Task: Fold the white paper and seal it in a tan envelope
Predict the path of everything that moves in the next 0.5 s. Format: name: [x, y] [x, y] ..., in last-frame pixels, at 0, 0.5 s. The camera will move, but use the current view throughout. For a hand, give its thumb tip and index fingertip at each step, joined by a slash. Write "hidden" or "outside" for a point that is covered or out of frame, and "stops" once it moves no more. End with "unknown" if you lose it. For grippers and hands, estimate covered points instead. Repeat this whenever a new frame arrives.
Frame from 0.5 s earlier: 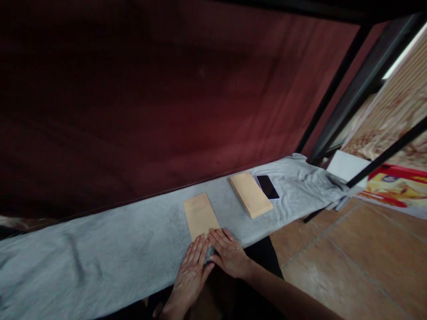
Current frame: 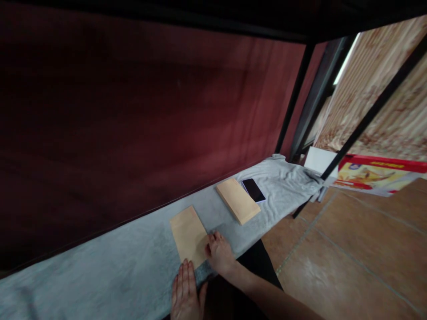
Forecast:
tan envelope: [191, 237] [199, 222]
left hand: [203, 283]/[191, 264] [204, 253]/[200, 247]
right hand: [208, 247]/[207, 238] [220, 232]/[216, 231]

